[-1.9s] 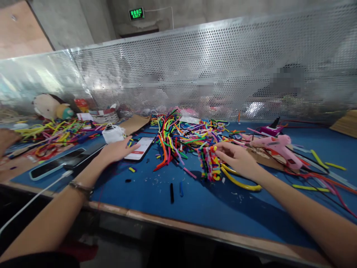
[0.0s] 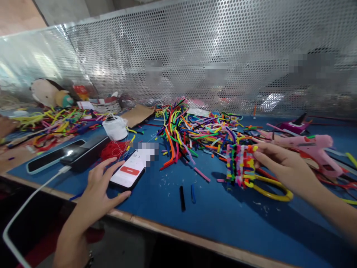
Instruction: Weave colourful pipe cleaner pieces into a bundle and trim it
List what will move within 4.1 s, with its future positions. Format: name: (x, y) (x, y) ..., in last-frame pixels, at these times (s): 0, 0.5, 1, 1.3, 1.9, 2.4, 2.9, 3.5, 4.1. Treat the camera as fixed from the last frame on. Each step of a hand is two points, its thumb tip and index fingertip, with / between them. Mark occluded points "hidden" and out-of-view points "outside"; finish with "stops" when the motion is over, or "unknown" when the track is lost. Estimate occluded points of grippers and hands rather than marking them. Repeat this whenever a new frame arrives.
woven multicolour pipe cleaner bundle: (241, 165) (241, 168) (242, 170) (243, 170) (244, 171) (243, 173) (245, 174) (244, 173) (235, 177)
short yellow pipe cleaner piece: (135, 182) (135, 182) hidden hidden hidden hidden hidden (219, 151) hidden
right hand: (251, 153)/(249, 155) (251, 156)/(251, 157) (254, 157)/(252, 157) (254, 158)/(252, 157) (256, 159)/(252, 159) (254, 160)/(249, 161) (253, 161)/(248, 162) (251, 160)/(249, 163) (247, 166)/(246, 168)

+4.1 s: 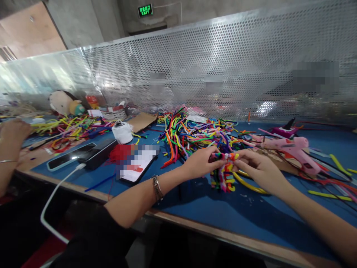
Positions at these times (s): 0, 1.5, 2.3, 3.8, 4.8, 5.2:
woven multicolour pipe cleaner bundle: (224, 171) (223, 175) (231, 177) (236, 168) (235, 153) (236, 157)
left hand: (227, 161)/(218, 162) (222, 158)/(218, 174) (235, 175)/(228, 180) (235, 179)/(234, 184) (233, 169)/(222, 175) (227, 163)/(216, 182)
right hand: (231, 160)/(232, 163) (233, 164)/(239, 181) (236, 159)/(239, 171) (249, 151)/(249, 169) (233, 157)/(236, 188) (230, 163)/(230, 187)

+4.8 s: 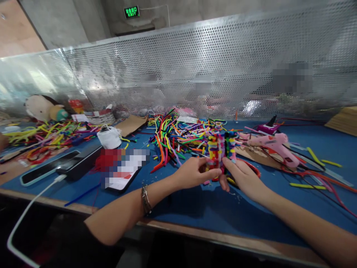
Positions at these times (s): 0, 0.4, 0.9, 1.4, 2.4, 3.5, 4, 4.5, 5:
woven multicolour pipe cleaner bundle: (221, 153) (222, 157) (224, 156) (227, 155) (220, 159) (221, 162) (220, 159) (222, 158) (213, 167)
left hand: (219, 169)/(210, 176) (214, 163)/(204, 183) (210, 154)/(207, 178) (216, 162)/(208, 177) (215, 163)/(203, 181) (217, 169)/(202, 179) (132, 149)/(128, 159) (160, 149)/(159, 147) (217, 164)/(216, 172)
right hand: (218, 157)/(223, 188) (216, 163)/(217, 187) (218, 163)/(216, 184) (220, 162)/(215, 179) (216, 166)/(219, 189) (214, 170)/(219, 190) (217, 165)/(227, 191) (218, 165)/(226, 190) (211, 176)/(224, 190)

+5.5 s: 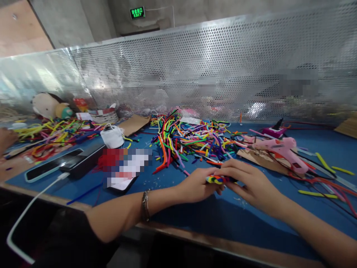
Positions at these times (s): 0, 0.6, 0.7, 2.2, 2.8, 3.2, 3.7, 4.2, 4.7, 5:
woven multicolour pipe cleaner bundle: (218, 179) (224, 181) (224, 181) (216, 169) (214, 189) (216, 190) (216, 198) stops
left hand: (220, 185)/(223, 184) (222, 191)/(220, 191) (219, 192)/(223, 193) (213, 163)/(210, 166) (228, 173)/(220, 175) (226, 172)/(218, 177) (224, 183)/(221, 186) (227, 183)/(219, 185) stops
right hand: (223, 178)/(214, 177) (228, 182)/(215, 179) (227, 181)/(216, 183) (227, 159)/(232, 177) (223, 170)/(225, 187) (225, 172)/(226, 187) (225, 184)/(230, 194) (221, 184)/(228, 195) stops

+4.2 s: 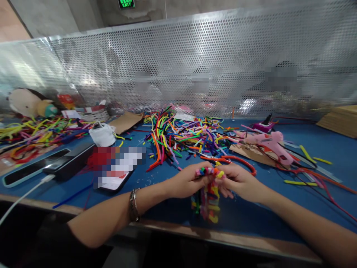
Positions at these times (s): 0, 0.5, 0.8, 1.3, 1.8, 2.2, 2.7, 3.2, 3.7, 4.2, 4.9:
woven multicolour pipe cleaner bundle: (206, 193) (206, 192) (206, 193) (205, 196) (205, 202) (213, 180) (214, 177) (212, 180) (212, 177) (210, 161) (206, 171)
left hand: (219, 177)/(211, 180) (219, 178)/(210, 180) (219, 178)/(211, 181) (219, 180)/(211, 181) (217, 174)/(211, 185) (204, 161)/(200, 168) (165, 137)/(165, 134) (161, 133)/(159, 131) (156, 132)/(154, 128) (166, 153)/(170, 138) (166, 124)/(168, 127)
right hand: (213, 178)/(221, 189) (210, 176)/(219, 187) (211, 177)/(221, 189) (218, 168)/(222, 187) (214, 173)/(225, 190) (223, 161)/(236, 179) (228, 158)/(236, 176) (223, 161)/(235, 178) (222, 158)/(236, 177) (223, 150)/(229, 167) (213, 150)/(216, 155)

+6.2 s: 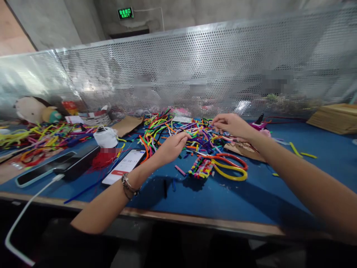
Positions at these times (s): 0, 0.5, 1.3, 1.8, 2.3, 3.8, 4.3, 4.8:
purple pipe cleaner piece: (188, 135) (184, 140) (196, 159) (202, 174) (205, 169) (204, 166) (207, 161) (204, 162)
left hand: (187, 138)/(191, 142) (187, 143)/(192, 151) (197, 155)/(196, 168) (207, 178)/(191, 181) (207, 169)/(202, 181) (202, 171)/(196, 180) (197, 170)/(196, 177) (204, 168)/(196, 178)
right hand: (212, 125)/(210, 129) (204, 134)/(206, 134) (207, 158)/(200, 157) (208, 175)/(201, 174) (208, 168)/(203, 175) (212, 168)/(203, 172) (206, 164)/(215, 175) (208, 165)/(209, 173)

